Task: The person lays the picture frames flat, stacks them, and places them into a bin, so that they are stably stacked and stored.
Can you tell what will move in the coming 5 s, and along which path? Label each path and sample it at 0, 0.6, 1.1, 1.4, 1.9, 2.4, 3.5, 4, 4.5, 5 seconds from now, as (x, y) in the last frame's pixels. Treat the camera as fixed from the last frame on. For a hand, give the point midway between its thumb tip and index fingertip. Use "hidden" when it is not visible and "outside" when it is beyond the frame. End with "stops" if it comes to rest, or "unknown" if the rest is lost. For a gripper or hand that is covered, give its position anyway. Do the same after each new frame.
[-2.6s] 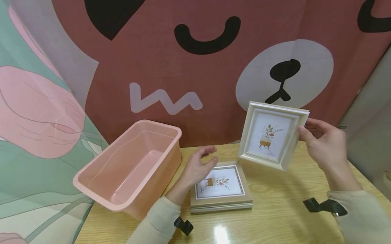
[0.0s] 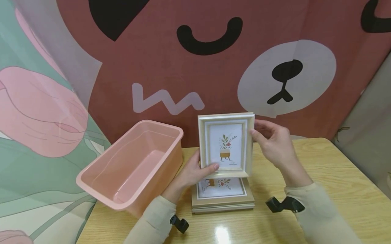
cream picture frame with flower print: (226, 145) (225, 145) (224, 146) (226, 146) (226, 147) (225, 150) (225, 155) (224, 157) (223, 161) (222, 165)
left hand: (219, 154) (217, 158) (213, 170) (211, 175) (206, 169) (199, 167) (192, 164) (189, 160) stops
right hand: (252, 126) (250, 126) (250, 126) (251, 126) (253, 123) (255, 125) (261, 141) (262, 151) (262, 162) (260, 174)

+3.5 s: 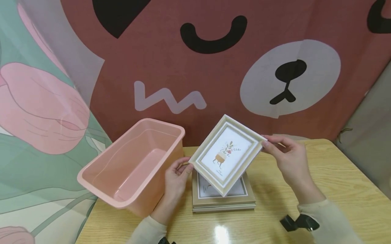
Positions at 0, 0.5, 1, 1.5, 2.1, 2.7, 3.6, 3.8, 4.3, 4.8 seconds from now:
cream picture frame with flower print: (227, 155) (226, 157) (225, 161) (224, 165) (221, 172) (221, 176) (221, 179) stops
stack of beige picture frames: (222, 198) (222, 198) (222, 198) (222, 198) (222, 198) (222, 198) (222, 198) (222, 198) (224, 208) (226, 208)
left hand: (193, 163) (190, 159) (190, 157) (191, 157) (193, 159) (195, 162) (186, 173) (186, 179) (191, 182) (192, 183)
right hand: (264, 141) (265, 151) (265, 162) (262, 174) (257, 187) (256, 193) (260, 177) (256, 175) (252, 179) (253, 180)

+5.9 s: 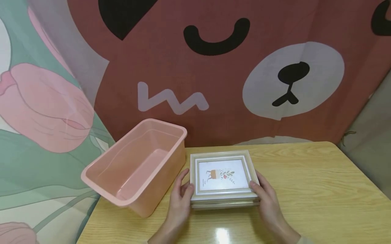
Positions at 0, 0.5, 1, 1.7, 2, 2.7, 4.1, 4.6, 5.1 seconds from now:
cream picture frame with flower print: (222, 176) (222, 174) (222, 172) (223, 165) (223, 160) (221, 150) (204, 125) (188, 121) (173, 122)
stack of beige picture frames: (224, 205) (224, 203) (225, 202) (226, 196) (226, 191) (225, 183) (210, 157) (197, 152) (183, 153)
left hand: (192, 178) (195, 177) (194, 175) (193, 166) (192, 162) (187, 153) (166, 128) (151, 125) (137, 129)
right hand: (253, 174) (252, 171) (252, 170) (256, 159) (257, 154) (254, 141) (237, 110) (220, 104) (205, 104)

